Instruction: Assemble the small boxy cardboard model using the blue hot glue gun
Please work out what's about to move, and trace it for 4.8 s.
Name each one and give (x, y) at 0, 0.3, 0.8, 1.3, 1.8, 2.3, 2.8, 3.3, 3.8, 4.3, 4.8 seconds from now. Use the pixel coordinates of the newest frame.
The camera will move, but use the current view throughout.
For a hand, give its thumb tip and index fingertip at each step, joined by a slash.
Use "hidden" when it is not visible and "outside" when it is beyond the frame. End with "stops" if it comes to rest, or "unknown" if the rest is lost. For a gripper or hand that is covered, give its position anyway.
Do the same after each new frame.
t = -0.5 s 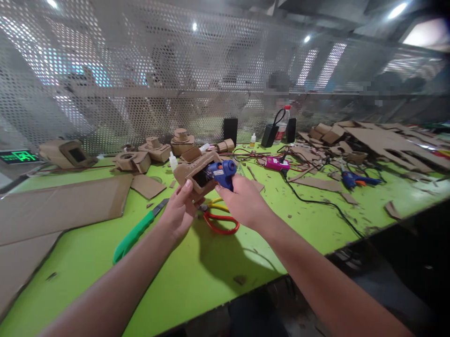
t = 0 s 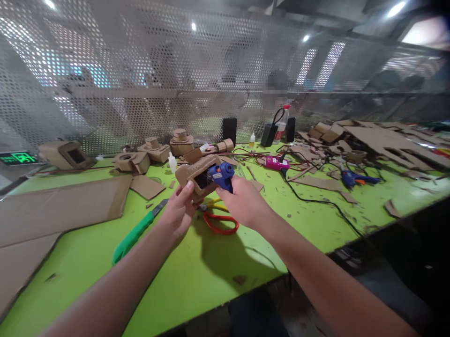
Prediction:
small boxy cardboard camera model: (199, 176) (199, 176) (201, 177) (202, 177) (198, 175) (204, 179) (203, 180) (211, 186) (216, 173) (222, 168) (214, 183)
blue hot glue gun: (224, 177) (224, 178) (226, 180) (234, 183) (281, 163) (288, 183) (287, 186) stops
left hand: (194, 181)/(196, 176) (195, 181)/(195, 176) (197, 181)/(197, 180) (197, 181)/(193, 179) (186, 177)/(186, 175) (192, 183)/(190, 177) (193, 181)/(193, 178) (199, 184)/(201, 181) (199, 182)/(193, 176) (218, 199)/(210, 181) (203, 188)/(192, 171)
right hand: (219, 189)/(221, 191) (221, 190)/(223, 191) (225, 191)/(224, 192) (232, 193)/(231, 193) (271, 176)/(268, 176) (277, 179)/(284, 188) (228, 173)/(227, 158) (226, 178)/(217, 168) (222, 189)/(231, 158) (220, 187)/(236, 159) (229, 178)/(229, 164)

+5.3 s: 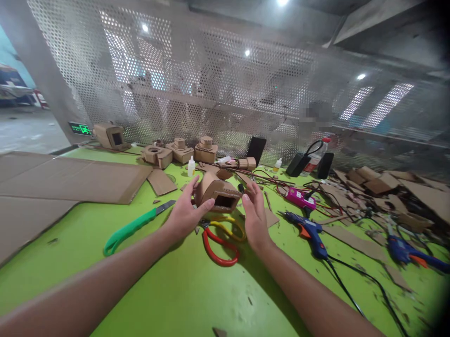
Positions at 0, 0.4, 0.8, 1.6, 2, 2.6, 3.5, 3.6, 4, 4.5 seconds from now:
small boxy cardboard camera model: (218, 191) (217, 197) (217, 190) (217, 204) (219, 204) (222, 207) (220, 208) (220, 209) (219, 208) (218, 202)
right hand: (242, 196)/(248, 183) (223, 208)/(236, 198) (237, 199)/(243, 196) (228, 209)/(240, 183) (220, 215)/(241, 183) (220, 216)/(241, 184) (219, 219)/(241, 186) (220, 219)/(240, 186) (220, 216)/(240, 183) (235, 209)/(238, 181)

